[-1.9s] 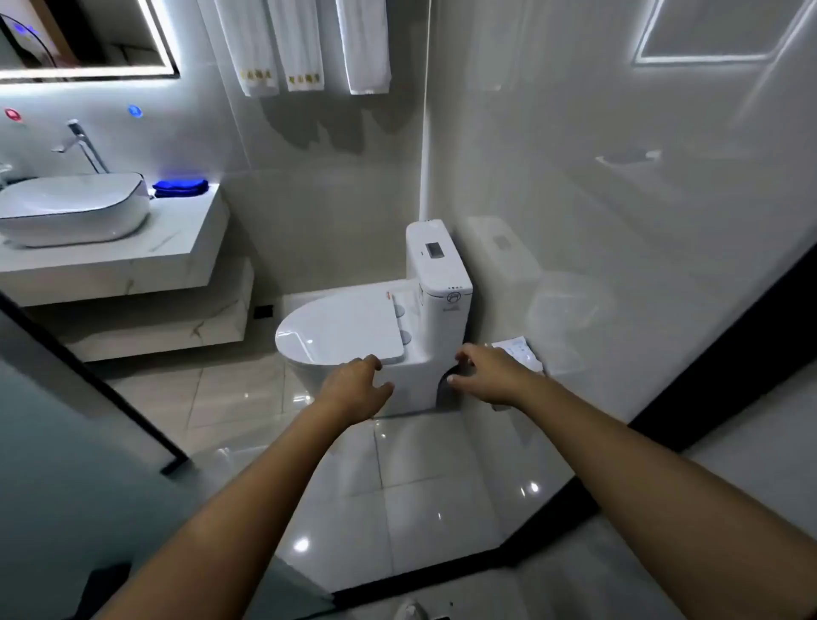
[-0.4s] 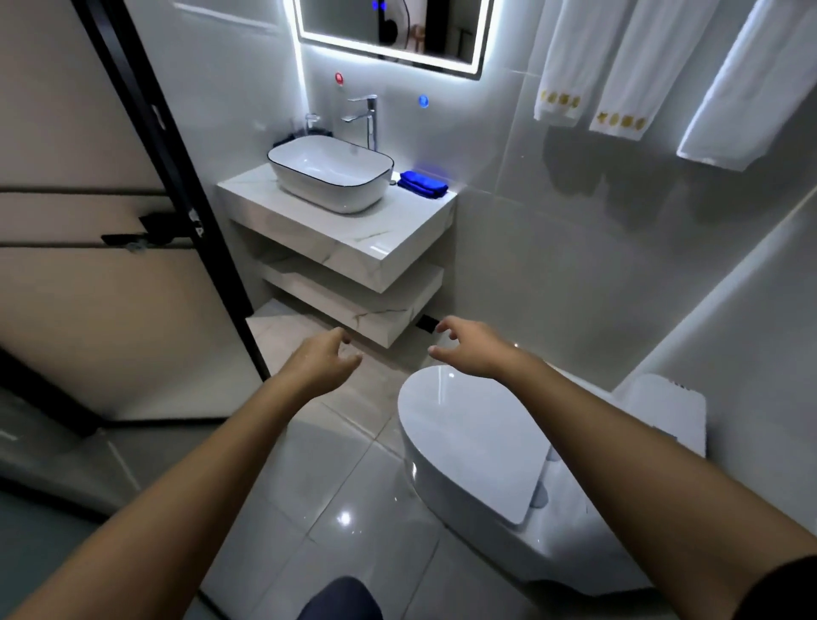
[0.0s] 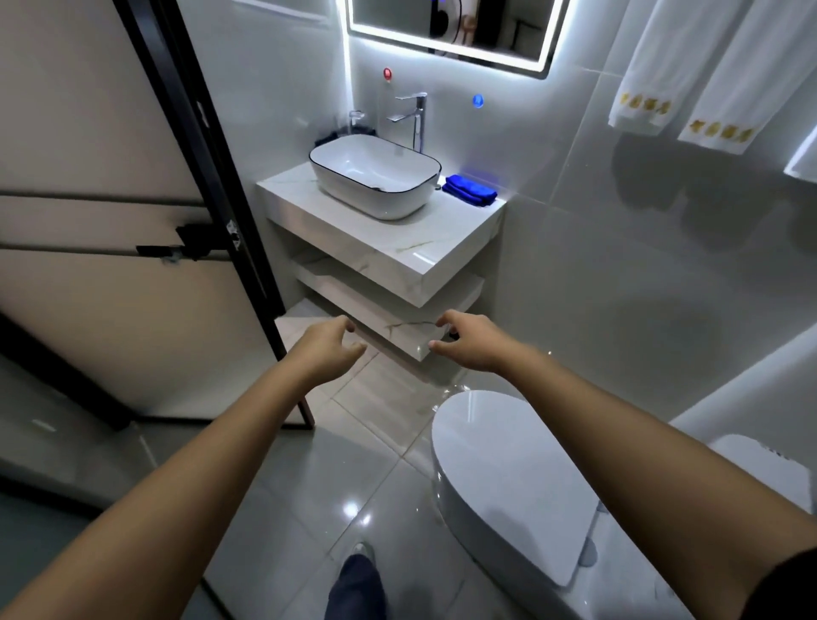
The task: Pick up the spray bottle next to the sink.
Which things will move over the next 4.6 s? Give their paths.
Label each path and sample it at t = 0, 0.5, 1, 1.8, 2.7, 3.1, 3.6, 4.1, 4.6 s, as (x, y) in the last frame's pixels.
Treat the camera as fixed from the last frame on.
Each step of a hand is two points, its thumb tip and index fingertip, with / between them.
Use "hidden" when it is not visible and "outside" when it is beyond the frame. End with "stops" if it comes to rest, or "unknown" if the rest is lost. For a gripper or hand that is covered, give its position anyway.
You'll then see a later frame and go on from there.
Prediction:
left hand: (365, 339)/(352, 324) (325, 258)/(317, 248) (333, 219)/(327, 215) (353, 166)/(346, 164) (386, 90)/(383, 86) (413, 49)/(411, 44) outside outside outside
right hand: (427, 343)/(437, 324) (372, 262)/(384, 252) (373, 221)/(384, 216) (390, 170)/(395, 169) (408, 97)/(417, 96) (438, 54)/(448, 48) outside outside outside

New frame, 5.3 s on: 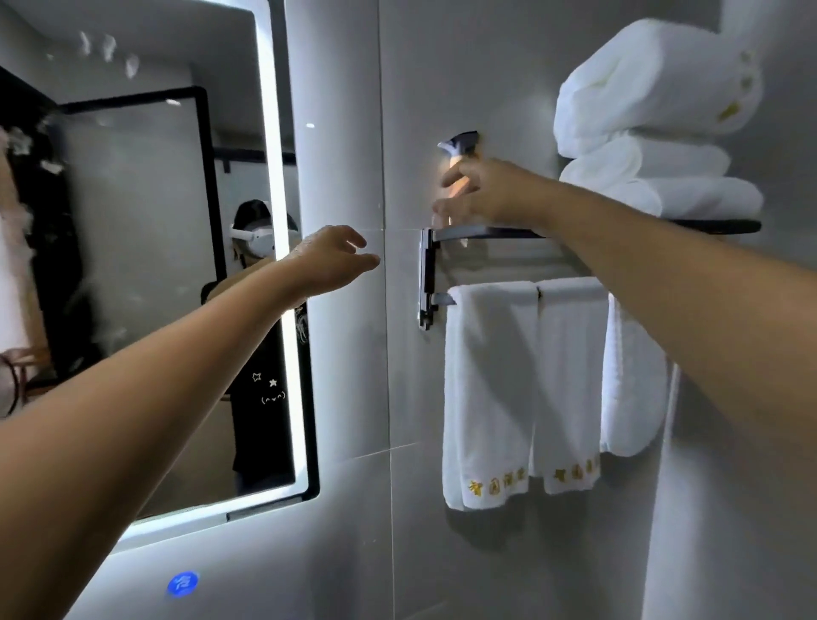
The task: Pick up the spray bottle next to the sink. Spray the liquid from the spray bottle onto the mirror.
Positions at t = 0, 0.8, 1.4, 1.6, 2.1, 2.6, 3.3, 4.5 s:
orange translucent spray bottle: (458, 185) (458, 185) (465, 190) (465, 187) (466, 161) (380, 175) (167, 338) (145, 412)
left hand: (380, 253)/(369, 243) (452, 186)/(437, 190) (468, 194)/(457, 202) (473, 198)/(461, 202) (482, 191)/(457, 175) (408, 219)/(389, 198) (213, 393)/(180, 353) (201, 470)/(169, 432)
right hand: (430, 209)/(440, 191) (482, 171)/(484, 173) (461, 167)/(460, 182) (459, 172)/(459, 181) (459, 147)/(462, 144) (372, 152)/(372, 155) (112, 320)/(140, 313) (104, 393)/(120, 380)

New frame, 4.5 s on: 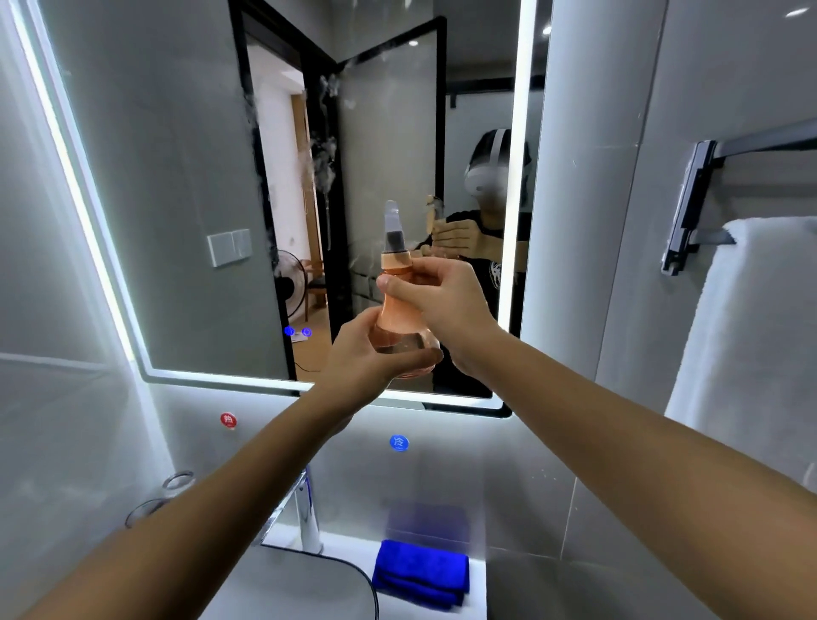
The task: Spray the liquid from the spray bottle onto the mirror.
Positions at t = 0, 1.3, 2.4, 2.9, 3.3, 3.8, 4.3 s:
orange translucent spray bottle: (401, 300) (407, 296) (412, 346) (408, 373) (409, 376) (409, 375) (411, 363)
left hand: (435, 356)/(414, 321) (443, 338)/(423, 313) (410, 367)/(412, 349) (368, 298)/(376, 284) (369, 298)/(377, 289) (370, 293)/(379, 293) (374, 348)/(379, 339)
right hand: (380, 279)/(388, 273) (381, 276)/(391, 273) (394, 319)/(396, 319) (392, 347)/(394, 347) (392, 347)/(394, 349) (393, 347)/(395, 346) (395, 337)/(397, 338)

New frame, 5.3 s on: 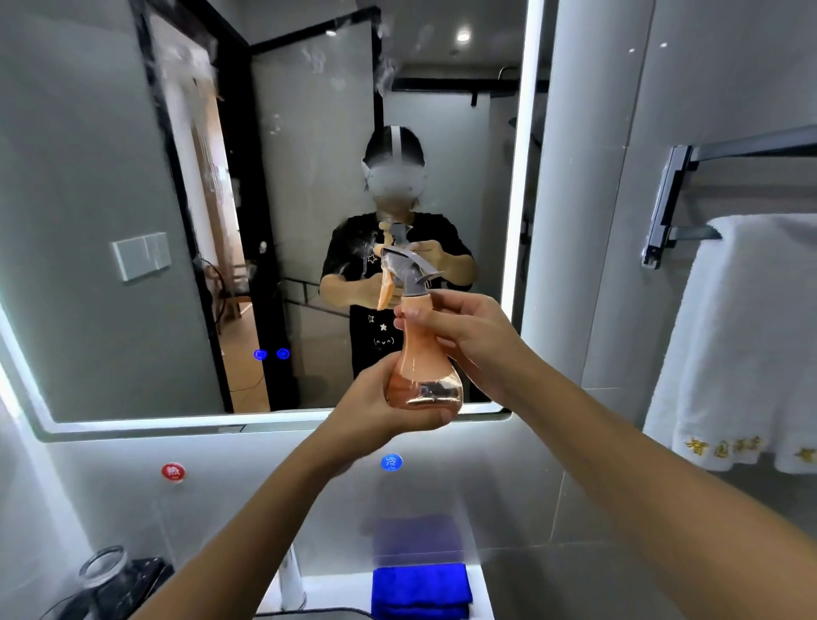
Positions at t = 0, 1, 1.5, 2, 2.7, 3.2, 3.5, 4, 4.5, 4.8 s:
orange translucent spray bottle: (420, 341) (436, 255) (479, 188) (497, 90) (499, 68) (504, 73) (504, 90) (473, 159) (482, 189) (480, 233)
left hand: (446, 418)/(435, 368) (471, 317)/(450, 282) (516, 253)/(489, 229) (547, 154)/(507, 137) (547, 131)/(507, 114) (557, 130)/(512, 111) (548, 152)/(510, 129) (507, 216)/(481, 186) (491, 212)/(461, 199) (421, 166)/(427, 171)
right hand: (411, 311)/(402, 307) (406, 203)/(448, 180) (427, 100)/(448, 112) outside/(465, 12) outside outside outside/(473, 15) (438, 99)/(452, 98) (463, 129)/(456, 130) (459, 173)/(443, 174)

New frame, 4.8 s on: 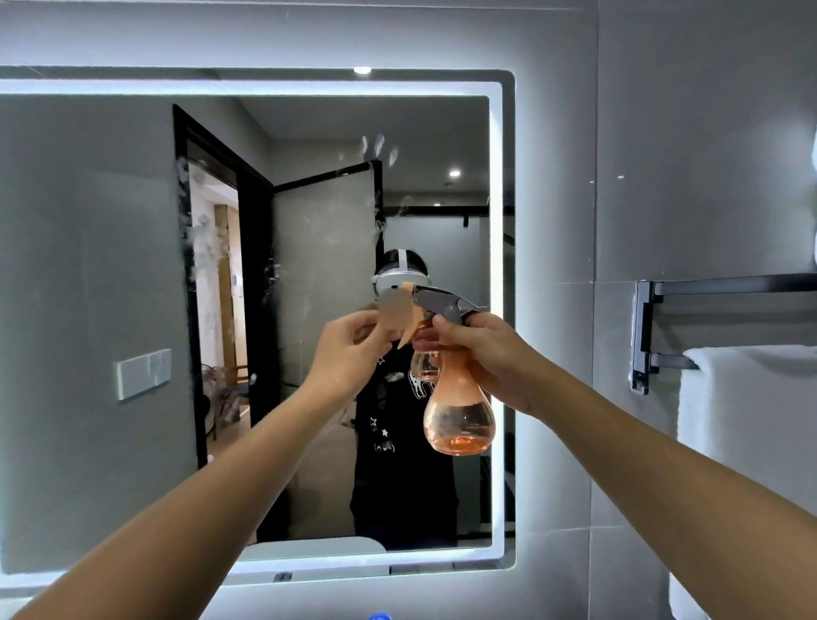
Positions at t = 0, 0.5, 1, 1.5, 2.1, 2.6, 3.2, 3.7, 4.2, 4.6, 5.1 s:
orange translucent spray bottle: (454, 376) (441, 410) (436, 414) (438, 412) (441, 413) (450, 359) (461, 278) (482, 266) (472, 257) (458, 266) (438, 266)
left hand: (397, 316)/(404, 319) (391, 321)/(401, 313) (385, 322)/(396, 325) (386, 325)/(397, 320) (389, 317)/(405, 333) (470, 407)/(451, 368) (496, 343)/(476, 310) (514, 332)/(500, 293) (514, 321)/(493, 282) (492, 334)/(477, 297) (478, 330)/(459, 288)
right hand: (432, 322)/(418, 322) (417, 356)/(404, 361) (413, 361)/(400, 357) (417, 359)/(404, 355) (420, 360)/(409, 356) (431, 293)/(426, 304) (423, 212)/(433, 222) (455, 178)/(458, 199) (439, 178)/(437, 196) (420, 185)/(424, 208) (401, 184)/(404, 207)

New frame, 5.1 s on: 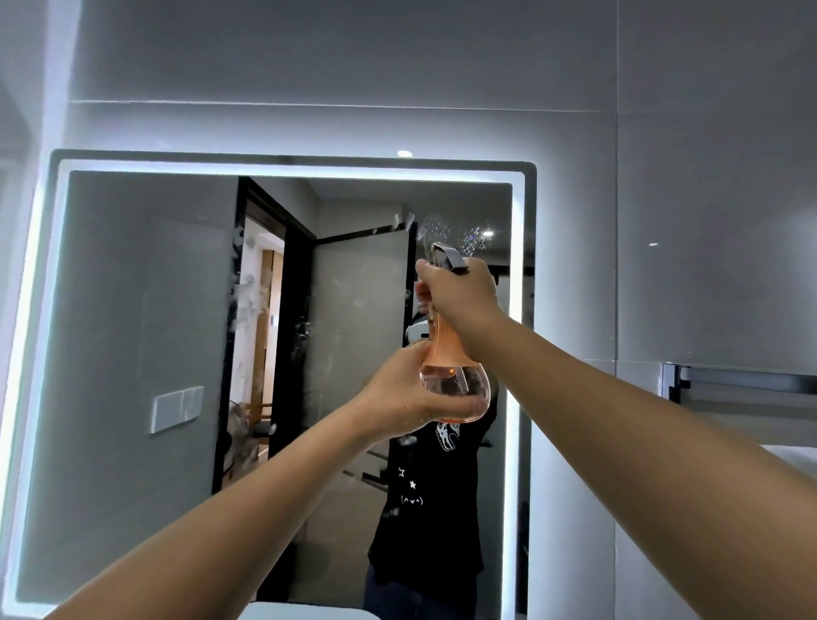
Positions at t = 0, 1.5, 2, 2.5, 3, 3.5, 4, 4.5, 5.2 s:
orange translucent spray bottle: (451, 341) (328, 334) (276, 322) (307, 328) (303, 331) (243, 331) (233, 335) (192, 338) (170, 356)
left hand: (485, 408)/(471, 363) (337, 400)/(348, 357) (272, 384)/(293, 346) (307, 396)/(322, 353) (314, 398)/(323, 358) (237, 396)/(256, 355) (225, 397)/(247, 362) (190, 400)/(209, 363) (162, 418)/(189, 374)
right hand: (422, 265)/(422, 286) (314, 252)/(311, 273) (273, 235)/(271, 257) (306, 252)/(300, 267) (296, 253)/(288, 275) (241, 252)/(240, 277) (228, 256)/(229, 278) (189, 260)/(176, 284) (158, 279)/(154, 302)

